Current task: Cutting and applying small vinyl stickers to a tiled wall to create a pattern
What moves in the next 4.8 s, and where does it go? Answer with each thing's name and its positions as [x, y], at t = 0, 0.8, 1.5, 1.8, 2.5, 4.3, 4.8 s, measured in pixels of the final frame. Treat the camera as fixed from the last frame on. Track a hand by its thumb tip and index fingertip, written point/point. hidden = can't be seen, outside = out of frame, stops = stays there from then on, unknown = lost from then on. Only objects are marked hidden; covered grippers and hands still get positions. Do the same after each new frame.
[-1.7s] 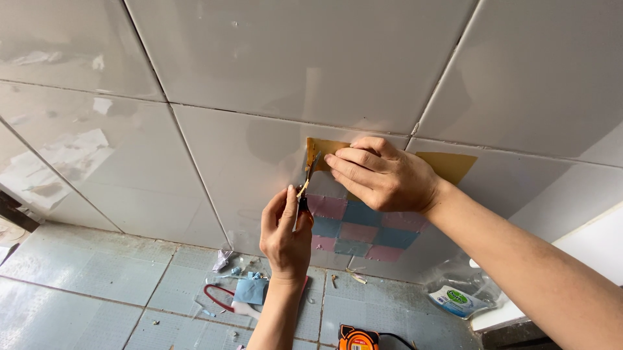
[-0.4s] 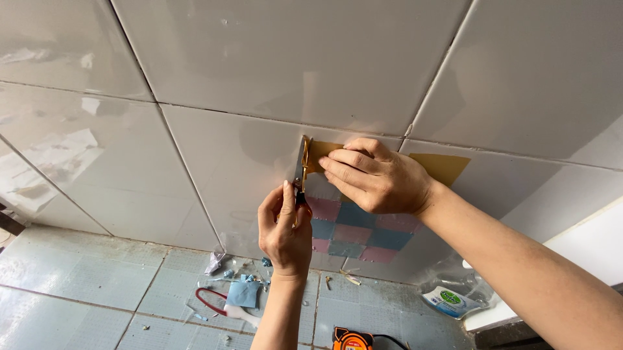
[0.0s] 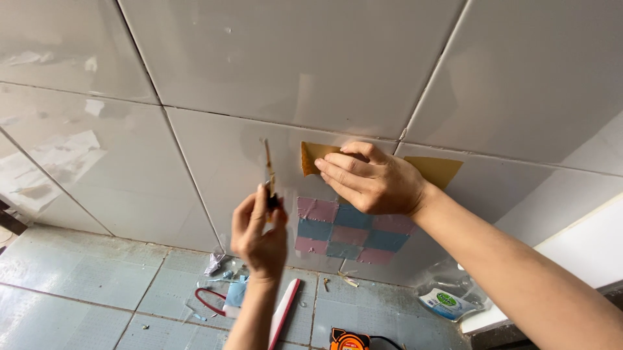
orange-handled scissors: [271, 185] [321, 328] [316, 347] [308, 348] stops
white slotted plastic scraper: hidden outside outside outside outside hidden [321, 215]
left hand: [275, 200]/[262, 186] [306, 339]/[310, 335] outside outside outside/[283, 345] outside [310, 235]/[335, 209]
right hand: [326, 176]/[324, 175] [312, 217]/[289, 177] [327, 207]/[328, 153] [337, 219]/[342, 164] [400, 247]/[411, 202] [350, 327]/[353, 301] [331, 188]/[340, 206]

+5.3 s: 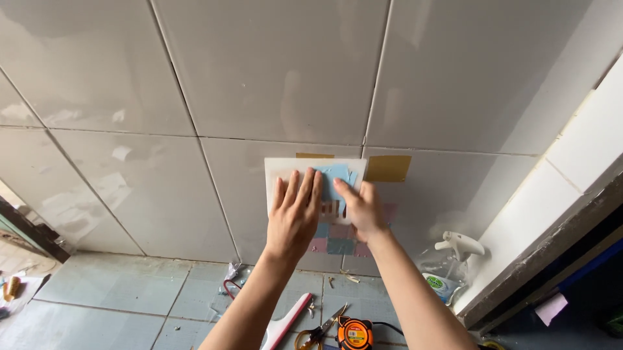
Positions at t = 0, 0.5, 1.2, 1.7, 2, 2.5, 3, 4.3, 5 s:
white slotted plastic scraper: [315, 191] [314, 192] [331, 208] [392, 202] [391, 207] [378, 199] [328, 203] [306, 265] [292, 291]
blue square vinyl sticker: [333, 182] [335, 183] [352, 202] [406, 195] [407, 200] [393, 193] [339, 194] [321, 255] [301, 292]
left hand: [312, 197]/[319, 175] [312, 198]/[320, 178] [325, 210]/[334, 193] [380, 204]/[390, 188] [384, 209]/[389, 196] [367, 203]/[370, 184] [311, 209]/[320, 187] [323, 313]/[306, 249] [304, 308]/[305, 281]
right hand: [333, 182]/[341, 199] [332, 181]/[341, 194] [342, 191]/[348, 201] [410, 180]/[409, 190] [412, 185]/[415, 194] [400, 181]/[402, 189] [358, 181]/[359, 196] [340, 234]/[327, 234] [315, 307]/[311, 302]

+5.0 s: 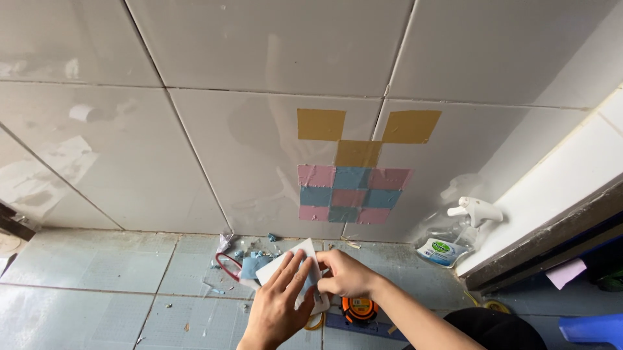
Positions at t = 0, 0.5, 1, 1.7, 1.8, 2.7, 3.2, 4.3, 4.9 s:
white slotted plastic scraper: [297, 274] [291, 279] [291, 283] [332, 320] [334, 335] outside stops
blue square vinyl sticker: [306, 272] [292, 264] [295, 264] [276, 273] [291, 280] [312, 280] [305, 274] [374, 232] [371, 221]
left hand: [310, 289]/[310, 260] [298, 282]/[302, 266] [291, 282]/[289, 282] [263, 272]/[262, 267] [276, 275]/[276, 271] [304, 281]/[296, 263] [291, 275]/[291, 282] [326, 333]/[312, 304] [298, 294]/[302, 287]
right hand: [322, 287]/[317, 282] [312, 277]/[287, 260] [313, 273]/[290, 258] [342, 281]/[318, 284] [341, 287]/[320, 286] [309, 263]/[294, 262] [309, 264]/[308, 240] [381, 217]/[384, 196] [358, 230]/[369, 194]

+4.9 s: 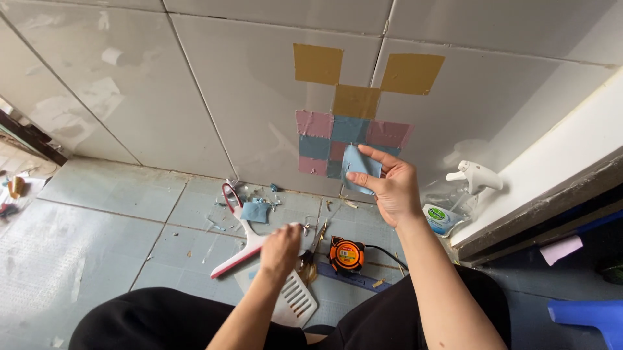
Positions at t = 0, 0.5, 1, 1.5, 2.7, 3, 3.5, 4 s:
orange-handled scissors: [311, 253] [317, 254] [294, 224] [301, 234] [286, 201] [289, 204] [280, 199] [271, 197]
blue square vinyl sticker: [359, 170] [352, 172] [344, 174] [343, 179] [338, 195] [333, 207] [313, 205] [305, 220]
thin yellow vinyl offcut: hidden hidden [299, 204] [322, 222] [295, 180] [311, 183] [273, 172] [282, 166]
left hand: [291, 240]/[296, 235] [301, 272]/[304, 257] [291, 244]/[294, 233] [286, 253]/[302, 243] [291, 224]/[295, 198] [288, 231]/[294, 223] [309, 214]/[299, 207] [295, 221]/[291, 204]
right hand: [344, 177]/[362, 145] [344, 182]/[351, 165] [339, 183]/[348, 157] [343, 174]/[346, 157] [331, 188]/[340, 162] [322, 200]/[327, 172] [308, 193]/[318, 189] [298, 222]/[292, 213]

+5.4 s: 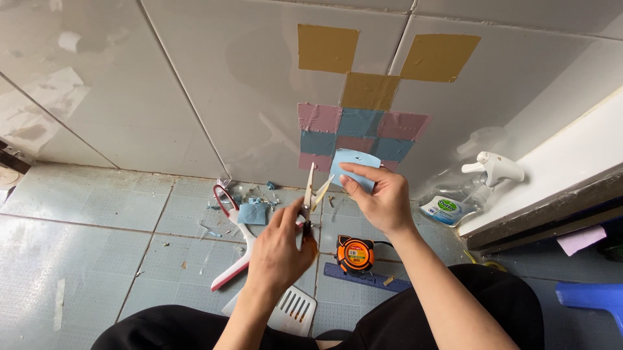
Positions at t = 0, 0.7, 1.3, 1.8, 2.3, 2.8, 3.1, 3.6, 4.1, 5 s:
orange-handled scissors: [307, 212] [318, 204] [312, 217] [309, 231] [309, 238] [310, 242] [319, 220] [328, 205] [343, 189] [349, 179]
blue square vinyl sticker: [354, 169] [322, 192] [320, 203] [310, 216] [304, 225] [306, 226] [312, 216] [307, 204] [321, 188] [326, 178]
thin yellow vinyl offcut: [321, 192] [322, 172] [296, 196] [296, 203] [294, 208] [281, 204] [266, 190] [283, 209] [243, 192] [259, 260]
left hand: [307, 238]/[304, 199] [327, 237]/[314, 207] [253, 195]/[253, 198] [292, 213]/[294, 218] [235, 200]/[244, 193] [270, 203]/[274, 203] [257, 200]/[256, 199] [288, 213]/[275, 211] [242, 194]/[242, 190] [237, 194]/[240, 193]
right hand: [343, 179]/[342, 168] [312, 218]/[336, 227] [320, 231]/[331, 237] [309, 239]/[323, 247] [311, 247]/[327, 253] [309, 251]/[327, 256] [317, 233]/[329, 248] [330, 214]/[333, 233] [335, 189]/[337, 209] [341, 178]/[342, 202]

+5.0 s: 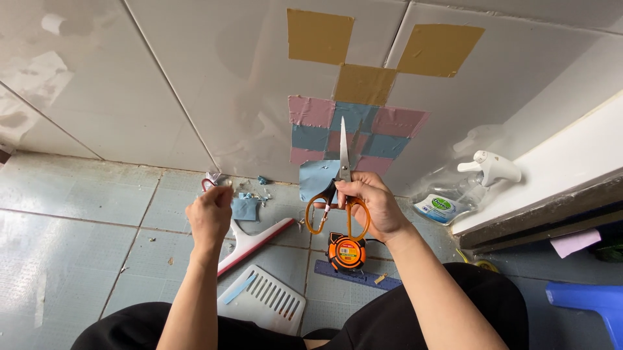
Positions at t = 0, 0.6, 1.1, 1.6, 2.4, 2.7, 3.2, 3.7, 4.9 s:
orange-handled scissors: [342, 182] [342, 184] [314, 194] [298, 198] [314, 211] [314, 211] [315, 212] [312, 212] [304, 209]
blue square vinyl sticker: [317, 181] [318, 180] [313, 180] [353, 171] [353, 169] [351, 170] [353, 170] [347, 174] [330, 185]
thin yellow vinyl offcut: [248, 262] [260, 325] stops
left hand: [227, 191]/[231, 190] [273, 201]/[277, 186] [311, 216]/[304, 192] [307, 228]/[299, 183] [324, 241]/[315, 209] [320, 239]/[313, 210] [318, 235]/[314, 212] [317, 237]/[312, 211] [311, 233]/[305, 204]
right hand: [334, 181]/[334, 206] [333, 184]/[336, 208] [299, 199]/[304, 227] [337, 171]/[347, 151] [333, 182]/[349, 151] [332, 184]/[348, 152] [329, 182]/[347, 151] [325, 187]/[340, 155] [310, 201]/[320, 169]

